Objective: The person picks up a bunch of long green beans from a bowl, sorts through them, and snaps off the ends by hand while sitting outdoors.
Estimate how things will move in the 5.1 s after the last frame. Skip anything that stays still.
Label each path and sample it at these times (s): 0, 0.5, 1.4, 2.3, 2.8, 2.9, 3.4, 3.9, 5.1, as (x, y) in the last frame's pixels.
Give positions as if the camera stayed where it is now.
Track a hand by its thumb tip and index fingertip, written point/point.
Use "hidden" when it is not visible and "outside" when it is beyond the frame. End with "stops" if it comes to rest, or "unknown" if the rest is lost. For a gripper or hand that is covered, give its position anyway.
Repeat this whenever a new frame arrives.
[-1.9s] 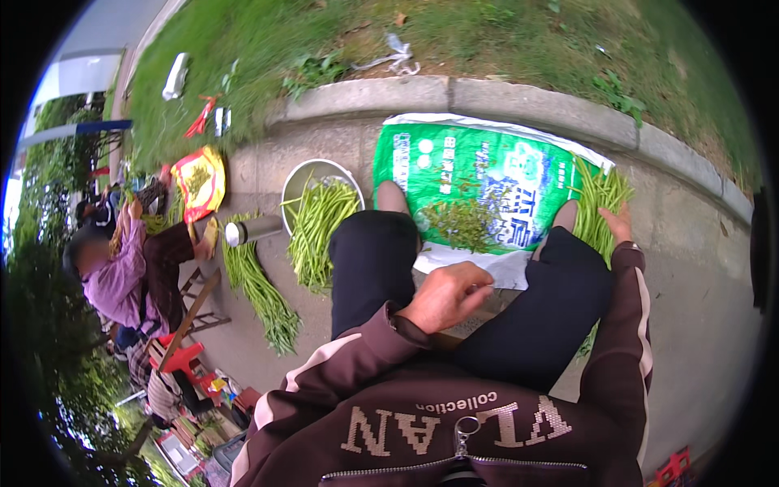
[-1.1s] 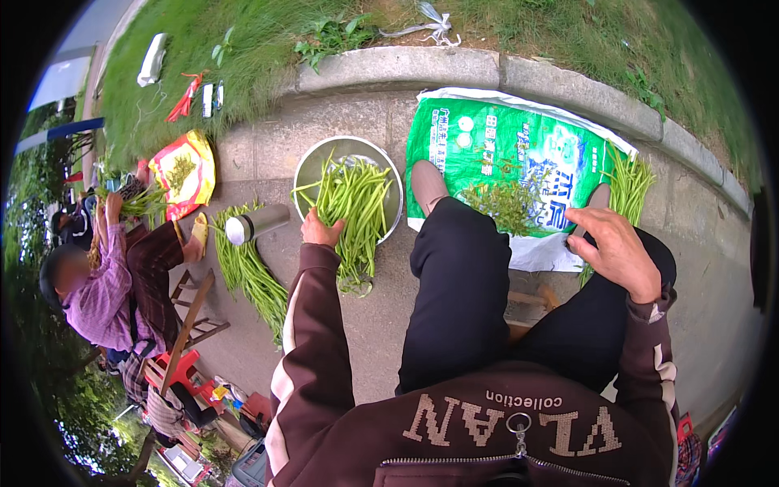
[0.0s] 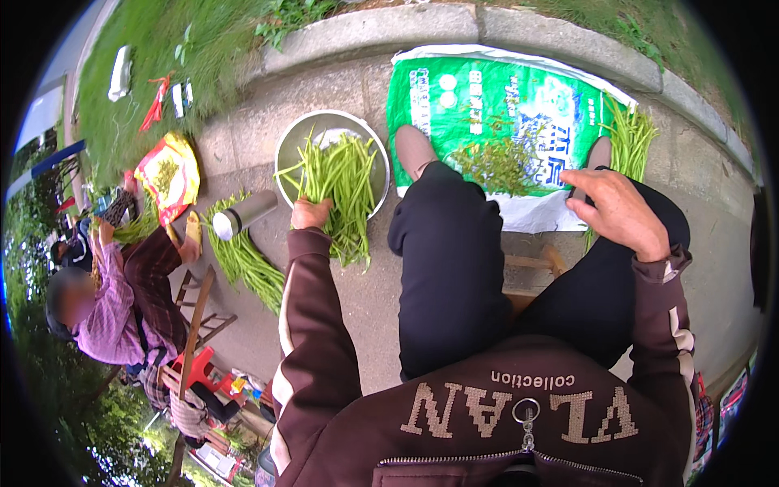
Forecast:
bunch of long green beans with leafy ends: (324, 197) (302, 207) (288, 219) (326, 189) (326, 192) (325, 191) (307, 209) (300, 217) (323, 196)
left hand: (328, 204)/(315, 202) (309, 199)/(300, 198) (299, 211)/(295, 208) (334, 190)/(309, 178) (340, 199)/(324, 201) (339, 199)/(321, 198) (317, 212)/(310, 207) (310, 210)/(299, 208) (333, 193)/(322, 196)
right hand: (576, 205)/(568, 180) (572, 206)/(564, 177) (569, 202)/(560, 174) (565, 199)/(558, 176) (560, 197)/(552, 174) (559, 199)/(551, 176) (559, 198)/(550, 172) (564, 199)/(557, 173) (572, 204)/(565, 181)

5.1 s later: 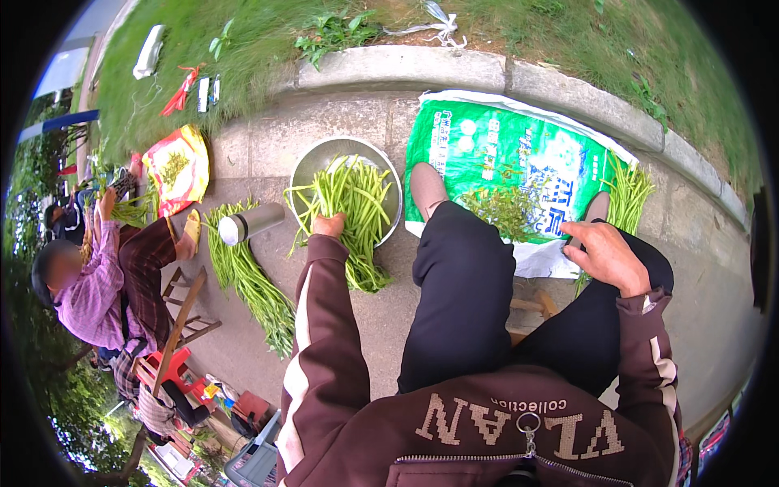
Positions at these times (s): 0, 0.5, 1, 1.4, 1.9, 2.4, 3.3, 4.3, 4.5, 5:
bunch of long green beans with leafy ends: (333, 217) (327, 220) (274, 270) (192, 328) (116, 228) (556, 238) (667, 263) (655, 255) stops
left hand: (340, 215)/(329, 216) (333, 222)/(322, 221) (283, 269)/(278, 266) (187, 314)/(180, 309) (58, 212)/(65, 161) (577, 244)/(574, 233) (634, 286)/(638, 236) (610, 276)/(604, 269) (607, 272)/(606, 266) (590, 257)/(591, 256)
right hand: (573, 252)/(569, 231) (572, 253)/(566, 231) (571, 252)/(566, 228) (584, 248)/(580, 222) (616, 243)/(617, 219) (630, 239)/(629, 208) (666, 256)/(665, 229) (674, 235)/(673, 230) stops

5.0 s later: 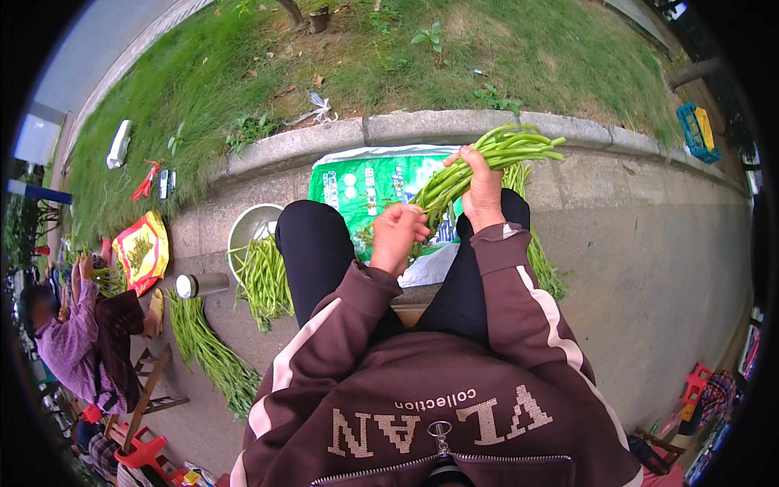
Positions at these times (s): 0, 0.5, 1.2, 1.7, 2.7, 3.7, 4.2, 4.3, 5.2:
bunch of long green beans with leafy ends: (464, 177) (466, 180) (436, 184) (444, 190) (442, 193) (449, 181) (453, 182) stops
left hand: (417, 209)/(421, 210) (366, 185)/(373, 185) (392, 180)/(399, 181) (393, 201)/(393, 199) (390, 207)/(389, 201) (410, 212)/(410, 213) (414, 213)/(408, 204) (428, 210)/(421, 202) (410, 215)/(405, 208)
right hand: (466, 150)/(466, 149) (464, 157)/(460, 154) (417, 198)/(412, 186) (433, 195)/(426, 185) (437, 182)/(430, 172) (444, 162)/(444, 159) (453, 156)/(456, 152) stops

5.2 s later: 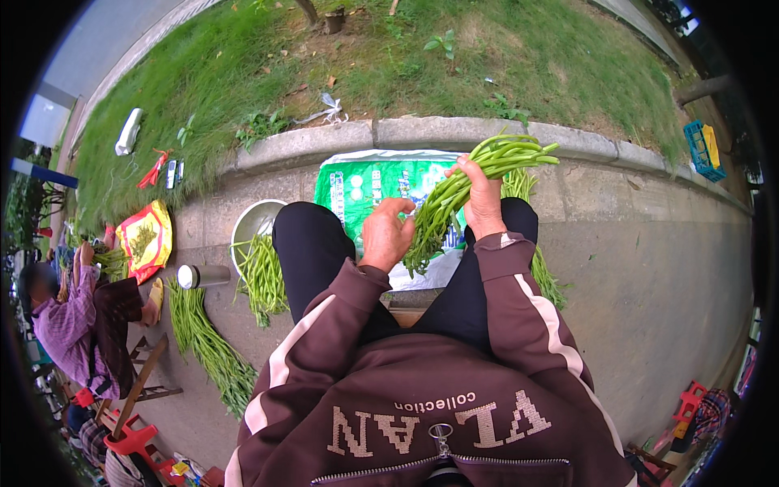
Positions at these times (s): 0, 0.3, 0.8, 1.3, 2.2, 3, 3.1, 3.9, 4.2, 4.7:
bunch of long green beans with leafy ends: (461, 186) (460, 180) (463, 180) (458, 184) (463, 185) (464, 179) (464, 179) (464, 178) (479, 182) (503, 179)
left hand: (415, 217)/(410, 210) (439, 212)/(435, 204) (440, 209)/(439, 201) (437, 212)/(432, 209) (409, 210)/(403, 220) (450, 202)/(446, 206) (451, 202)/(448, 207) (443, 203)/(441, 205) (407, 199)/(407, 206) (405, 224)/(402, 208)
right hand: (461, 160)/(465, 158) (455, 163)/(459, 159) (455, 162)/(460, 158) (451, 164)/(456, 159) (468, 157)/(470, 155) (452, 164)/(456, 161) (452, 163)/(456, 162) (446, 169)/(453, 165) (483, 156)/(484, 156) (526, 150)/(523, 155)

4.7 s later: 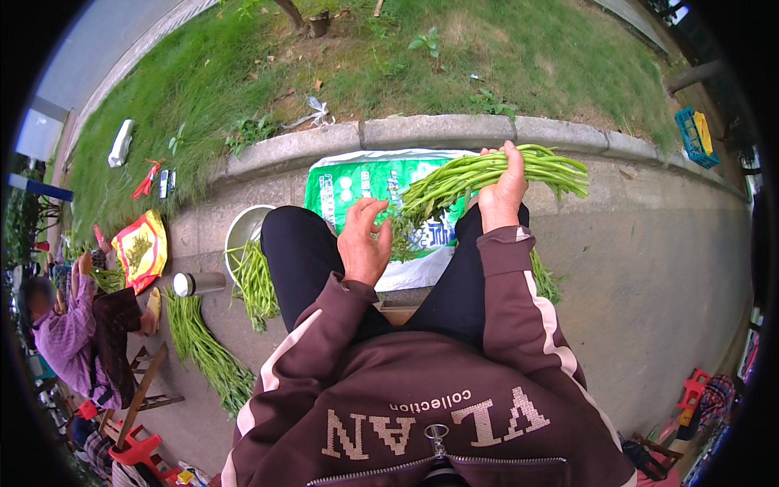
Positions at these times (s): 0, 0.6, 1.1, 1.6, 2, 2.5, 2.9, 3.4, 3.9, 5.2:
bunch of long green beans with leafy ends: (487, 173) (468, 175) (479, 186) (478, 203) (480, 202) (480, 196) (475, 196) (471, 192) (466, 192) (444, 187)
left hand: (390, 223)/(386, 208) (436, 218)/(443, 219) (395, 255)/(390, 257) (424, 220)/(433, 203) (433, 219)/(435, 211) (429, 243)/(430, 237) (445, 198)/(442, 177) (446, 197)/(449, 196) (421, 186)/(423, 189) (424, 187)/(426, 172)
right hand: (509, 143)/(506, 148) (501, 140)/(498, 144) (527, 156)/(518, 153) (503, 181)/(488, 172) (498, 182)/(486, 174) (491, 189)/(479, 174) (477, 197)/(464, 180) (466, 198)/(457, 183) (461, 193)/(452, 176) (420, 203)/(415, 178)

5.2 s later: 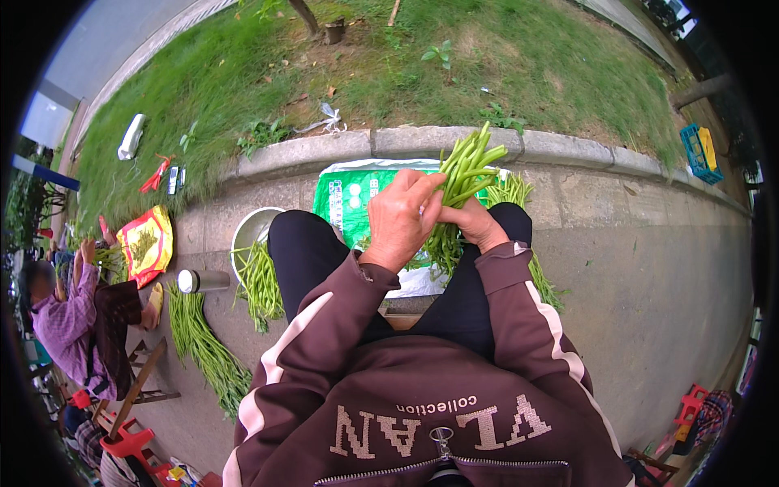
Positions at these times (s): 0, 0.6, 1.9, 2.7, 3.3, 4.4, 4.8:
left hand: (435, 194)/(438, 180) (429, 195)/(441, 179) (372, 152)/(374, 156) (410, 196)/(403, 197) (437, 209)/(435, 200) (441, 202)/(433, 190) (415, 206)/(413, 197)
right hand: (430, 211)/(426, 187) (427, 218)/(426, 190) (455, 198)/(449, 188) (453, 202)/(448, 188) (443, 200)/(444, 184) (447, 193)/(447, 182) (459, 184)/(460, 172)

